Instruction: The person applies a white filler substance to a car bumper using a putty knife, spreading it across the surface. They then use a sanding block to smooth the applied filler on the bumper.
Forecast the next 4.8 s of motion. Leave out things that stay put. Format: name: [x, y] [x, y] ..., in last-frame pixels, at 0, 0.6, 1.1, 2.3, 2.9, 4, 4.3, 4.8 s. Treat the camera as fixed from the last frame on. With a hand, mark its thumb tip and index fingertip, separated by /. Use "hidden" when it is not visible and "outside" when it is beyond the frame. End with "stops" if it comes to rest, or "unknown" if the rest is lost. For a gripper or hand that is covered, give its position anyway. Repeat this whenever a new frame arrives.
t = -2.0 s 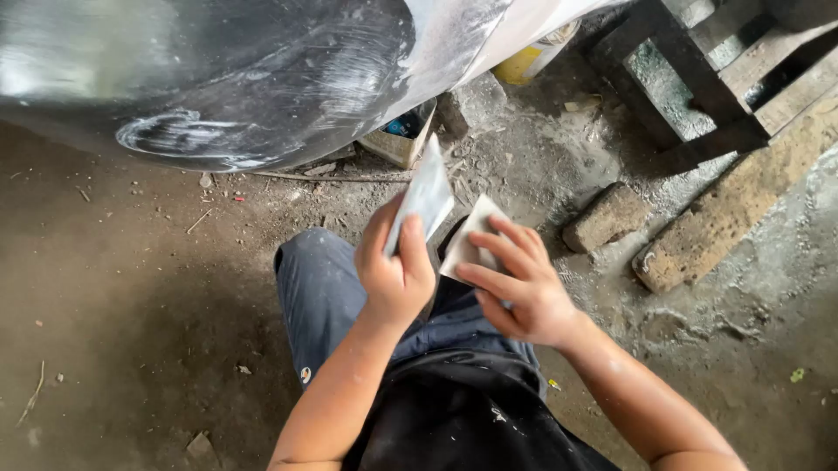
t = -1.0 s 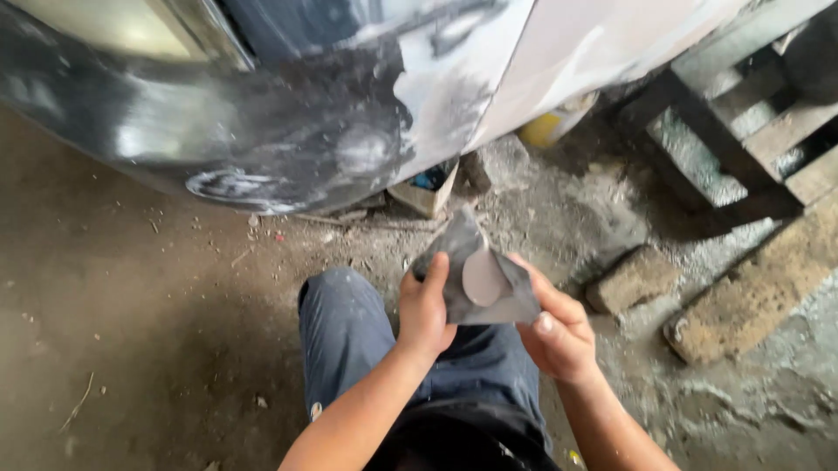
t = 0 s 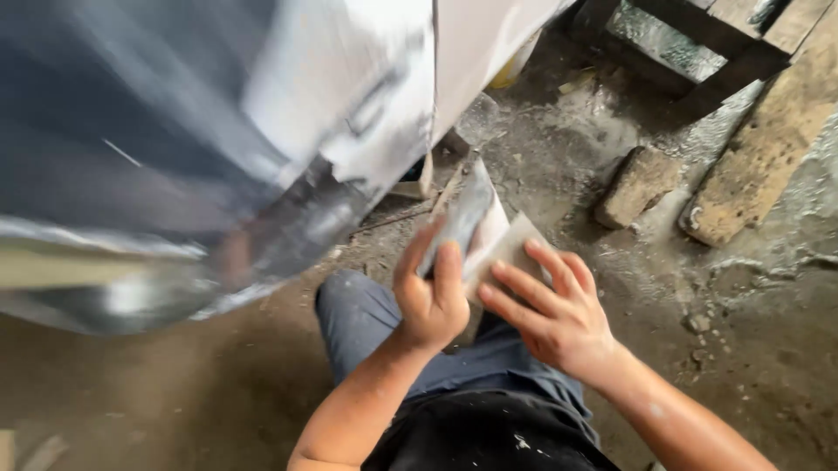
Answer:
small metal putty spreader: [508, 259] [494, 166] [388, 119] [418, 39] outside hidden hidden hidden
right hand: [520, 306]/[485, 289] [567, 153]/[505, 122] [419, 90]/[418, 77] outside/[419, 2] outside unknown

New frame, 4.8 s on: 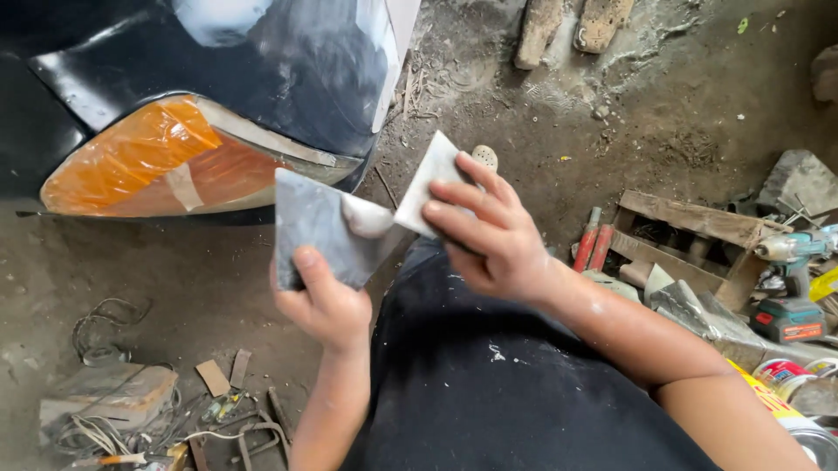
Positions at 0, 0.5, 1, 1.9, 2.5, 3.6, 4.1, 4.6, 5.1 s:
large tapered metal putty spreader: [327, 232] [277, 220] [297, 220] [337, 208] [358, 220] [331, 237] [326, 242] [331, 241] [333, 240]
small metal putty spreader: [439, 190] [442, 129] [410, 95] [434, 109] [472, 118] [416, 79] [412, 96] [411, 114] [407, 131]
left hand: [307, 252]/[306, 228] [247, 242]/[216, 198] [259, 233]/[242, 189] [307, 213]/[304, 180] [330, 219]/[317, 183] [311, 228]/[308, 200] stops
right hand: [457, 236]/[431, 207] [456, 118]/[441, 109] [411, 81]/[407, 83] [451, 130]/[427, 103] [484, 146]/[473, 106] [423, 96]/[418, 72] [417, 108]/[418, 89] [418, 127]/[416, 107] [411, 144]/[411, 125]

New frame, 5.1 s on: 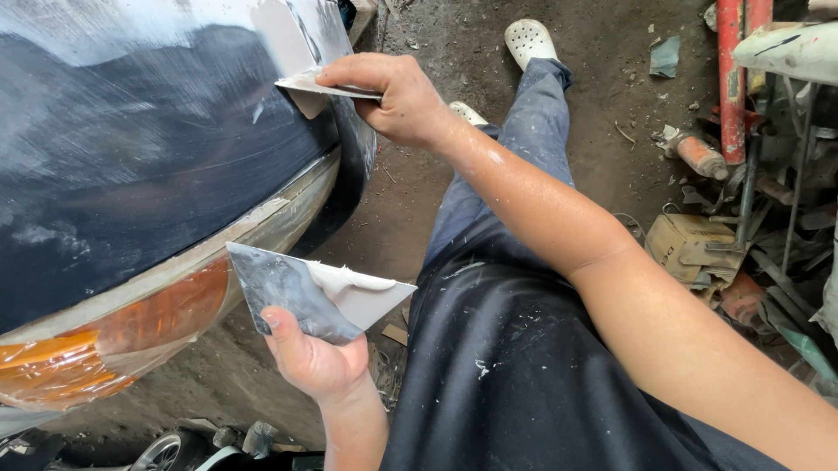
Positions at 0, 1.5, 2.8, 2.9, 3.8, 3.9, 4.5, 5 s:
large tapered metal putty spreader: [314, 292] [414, 252] [424, 171] [421, 158] [436, 128] [439, 131] [460, 128] [469, 104]
small metal putty spreader: [327, 86] [515, 327] outside outside [364, 57] [368, 65] [475, 85] [531, 41]
left hand: [268, 318]/[267, 262] [369, 258]/[380, 225] [389, 170]/[400, 156] [387, 155]/[396, 141] [368, 117]/[378, 97] [366, 118]/[378, 98] [417, 102]/[440, 83] [437, 88]/[459, 70]
right hand: [347, 96]/[323, 77] [518, 325]/[471, 307] outside outside [369, 48]/[358, 47] [372, 56]/[358, 55] [482, 64]/[470, 71] [536, 24]/[527, 27]

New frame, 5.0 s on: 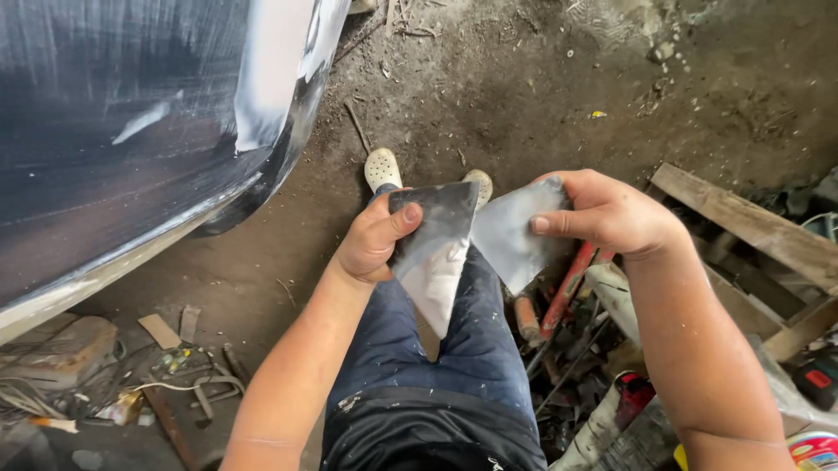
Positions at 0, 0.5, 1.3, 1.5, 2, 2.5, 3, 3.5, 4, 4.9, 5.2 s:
large tapered metal putty spreader: [433, 249] [548, 242] [516, 171] [502, 165] [572, 165] [543, 171] [548, 199] [562, 209] [583, 184] [621, 147] [465, 95]
small metal putty spreader: [521, 232] [647, 176] [593, 175] [571, 222] [576, 206] [594, 196] [627, 176] [669, 159] [631, 114] [441, 176] [380, 226]
left hand: [413, 209]/[443, 203] [519, 205]/[543, 199] [480, 163]/[493, 149] [467, 168]/[477, 157] [561, 191]/[567, 152] [509, 156]/[529, 140] [510, 165]/[542, 159] [508, 149]/[532, 149] [550, 153]/[570, 156] [414, 185]/[402, 148] [341, 220]/[356, 203]
right hand: [538, 225]/[524, 214] [643, 153]/[634, 125] [596, 219]/[615, 149] [564, 239]/[538, 193] [556, 238]/[551, 202] [591, 271]/[590, 214] [661, 236]/[666, 164] [759, 185]/[694, 109] [667, 209]/[639, 177] [635, 173]/[646, 137] [468, 132]/[488, 74]

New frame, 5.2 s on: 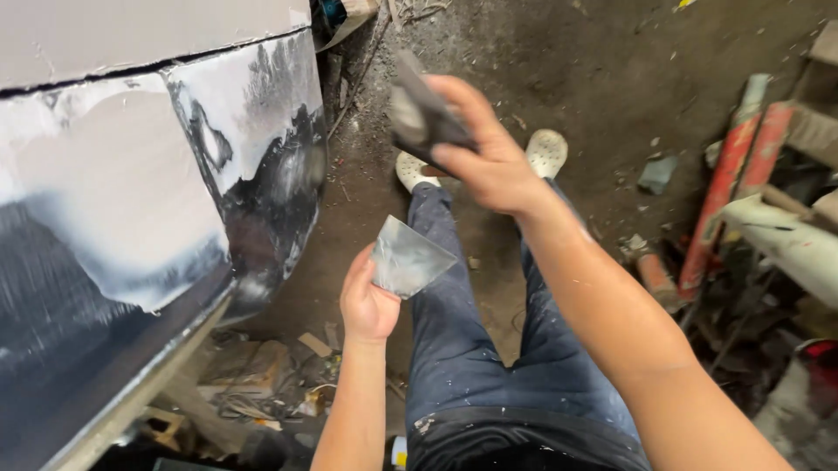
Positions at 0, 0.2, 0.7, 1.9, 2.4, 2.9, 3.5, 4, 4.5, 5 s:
large tapered metal putty spreader: [422, 115] [314, 112] [274, 85] [447, 214] [431, 211] [310, 71] [319, 123] [322, 69] [316, 92] [413, 163]
small metal putty spreader: [409, 258] [387, 278] [359, 280] [373, 227] [351, 247] [355, 297] [357, 295] [359, 286] [358, 284] [360, 211]
left hand: [367, 265]/[380, 242] [349, 279]/[366, 260] [327, 276]/[341, 258] [340, 227]/[352, 203] [316, 280]/[293, 252] [319, 283]/[335, 267] [322, 282]/[337, 265] [323, 274]/[339, 257] [323, 275]/[337, 253] [327, 213]/[338, 190]
right hand: [442, 153]/[438, 82] [352, 144]/[306, 100] [273, 130]/[265, 82] [455, 263]/[442, 223] [450, 245]/[421, 212] [321, 111]/[304, 76] [310, 160]/[306, 127] [324, 105]/[317, 70] [306, 123]/[305, 91] [420, 194]/[405, 151]

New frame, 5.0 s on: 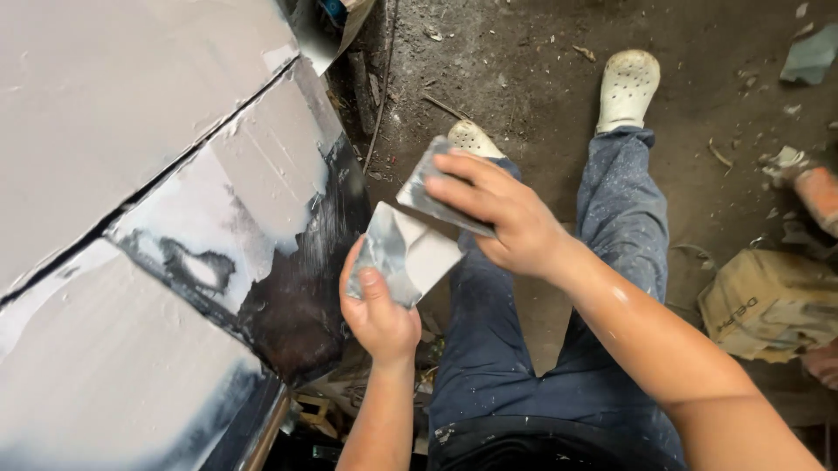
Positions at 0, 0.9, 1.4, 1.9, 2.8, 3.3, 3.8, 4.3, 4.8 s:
large tapered metal putty spreader: [443, 187] [270, 197] [251, 216] [375, 301] [480, 222] [319, 91] [332, 103] [346, 146] [329, 79]
small metal putty spreader: [399, 255] [376, 375] [371, 380] [378, 419] [401, 325] [457, 273] [446, 275] stops
left hand: [362, 270]/[370, 236] [367, 406]/[348, 379] [359, 410]/[347, 378] [360, 466]/[343, 436] [381, 362]/[373, 327] [430, 264]/[441, 261] [421, 261]/[431, 258] stops
right hand: [463, 218]/[427, 181] [343, 213]/[247, 192] [285, 244]/[227, 220] [416, 324]/[358, 308] [530, 251]/[479, 225] [326, 123]/[307, 92] [332, 142]/[321, 105] [347, 182]/[332, 152] [331, 116]/[315, 74]

